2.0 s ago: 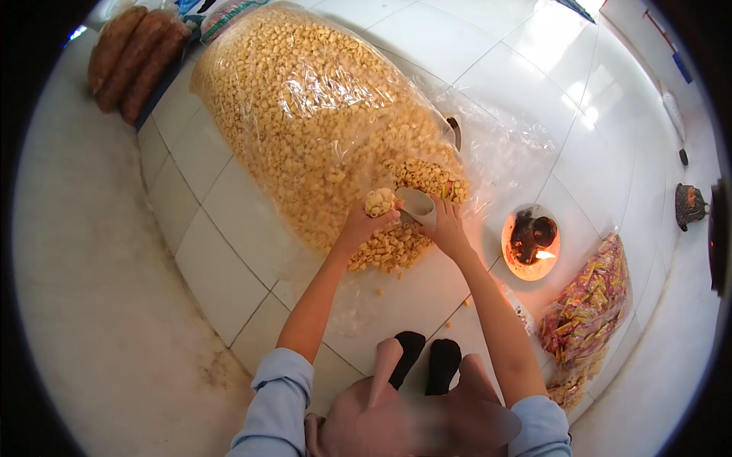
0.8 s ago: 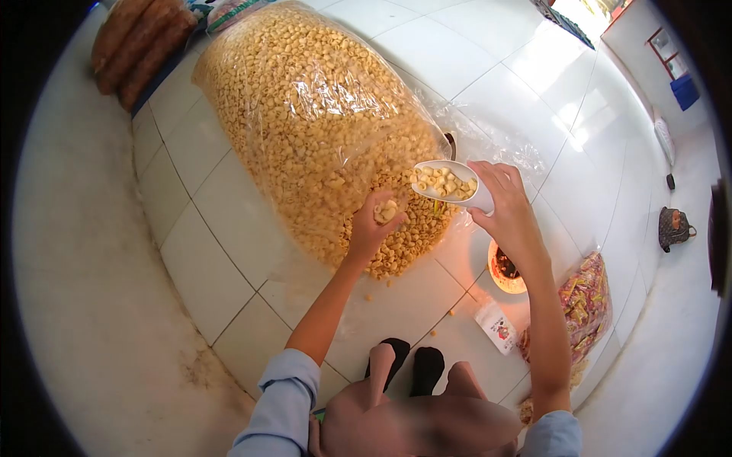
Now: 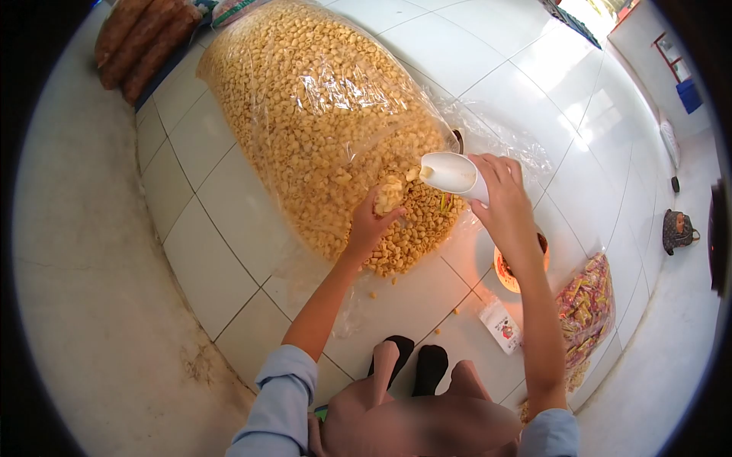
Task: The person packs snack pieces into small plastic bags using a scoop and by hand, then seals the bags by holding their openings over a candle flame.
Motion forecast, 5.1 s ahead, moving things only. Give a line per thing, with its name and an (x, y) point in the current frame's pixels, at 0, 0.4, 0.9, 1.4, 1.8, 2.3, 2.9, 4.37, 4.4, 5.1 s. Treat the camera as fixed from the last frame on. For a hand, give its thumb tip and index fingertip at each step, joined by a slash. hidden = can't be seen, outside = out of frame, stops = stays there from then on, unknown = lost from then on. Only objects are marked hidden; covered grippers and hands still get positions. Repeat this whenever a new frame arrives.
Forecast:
white plastic scoop: (456, 176) (417, 216) hidden hidden hidden hidden (420, 219) stops
small clear snack bag: (389, 198) (388, 207) (416, 214) (418, 228) (410, 232) (410, 229) (456, 210) (619, 407) (620, 407) (613, 403)
left hand: (405, 209)/(392, 189) (402, 218)/(401, 197) (414, 209)/(408, 191) (409, 207)/(412, 209) (403, 210)/(405, 212) (401, 203)/(404, 205) (436, 176)/(435, 177) (643, 376)/(645, 368) (642, 376)/(645, 369) (630, 385)/(640, 376)
right hand: (478, 202)/(473, 163) (419, 212)/(430, 192) (418, 206)/(420, 200) (425, 208)/(424, 215) (418, 211)/(416, 216) (422, 204)/(418, 210) (470, 186)/(471, 184) (649, 394)/(650, 390) (649, 395)/(650, 391) (632, 397)/(641, 392)

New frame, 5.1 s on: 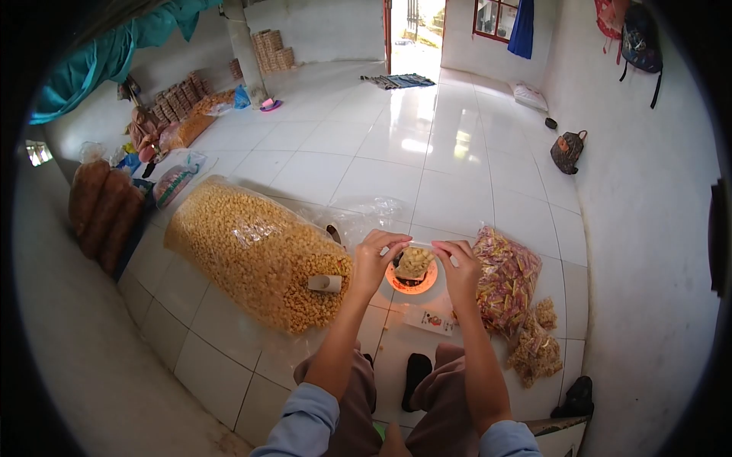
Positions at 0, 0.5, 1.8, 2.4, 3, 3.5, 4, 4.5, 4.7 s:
small clear snack bag: (414, 262) (415, 273) (420, 304) (417, 304) (412, 302) (411, 298) (409, 295) (413, 279) (414, 273)
left hand: (405, 245)/(406, 237) (405, 251)/(403, 243) (413, 287)/(410, 288) (407, 291)/(407, 294) (406, 287)/(405, 290) (406, 285)/(406, 288) (405, 284)/(404, 285) (408, 276)/(405, 270) (408, 270)/(395, 257)
right hand: (436, 250)/(438, 243) (431, 254)/(432, 251) (424, 284)/(423, 286) (422, 288)/(421, 291) (420, 283)/(418, 285) (420, 284)/(420, 286) (424, 288)/(425, 287) (423, 276)/(425, 274) (425, 270)/(427, 268)

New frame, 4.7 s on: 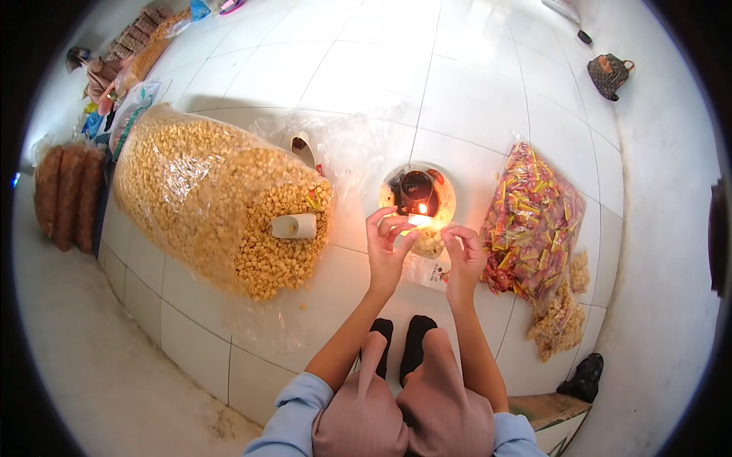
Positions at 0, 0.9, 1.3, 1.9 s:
small clear snack bag: (427, 241) (424, 236) (424, 237) (420, 266)
left hand: (416, 233)/(392, 208) (410, 227)/(410, 218) (429, 234)/(426, 223) (412, 237)/(411, 235)
right hand: (446, 237)/(450, 233) (447, 233)/(451, 227) (441, 237)/(444, 230) (435, 239)/(433, 236)

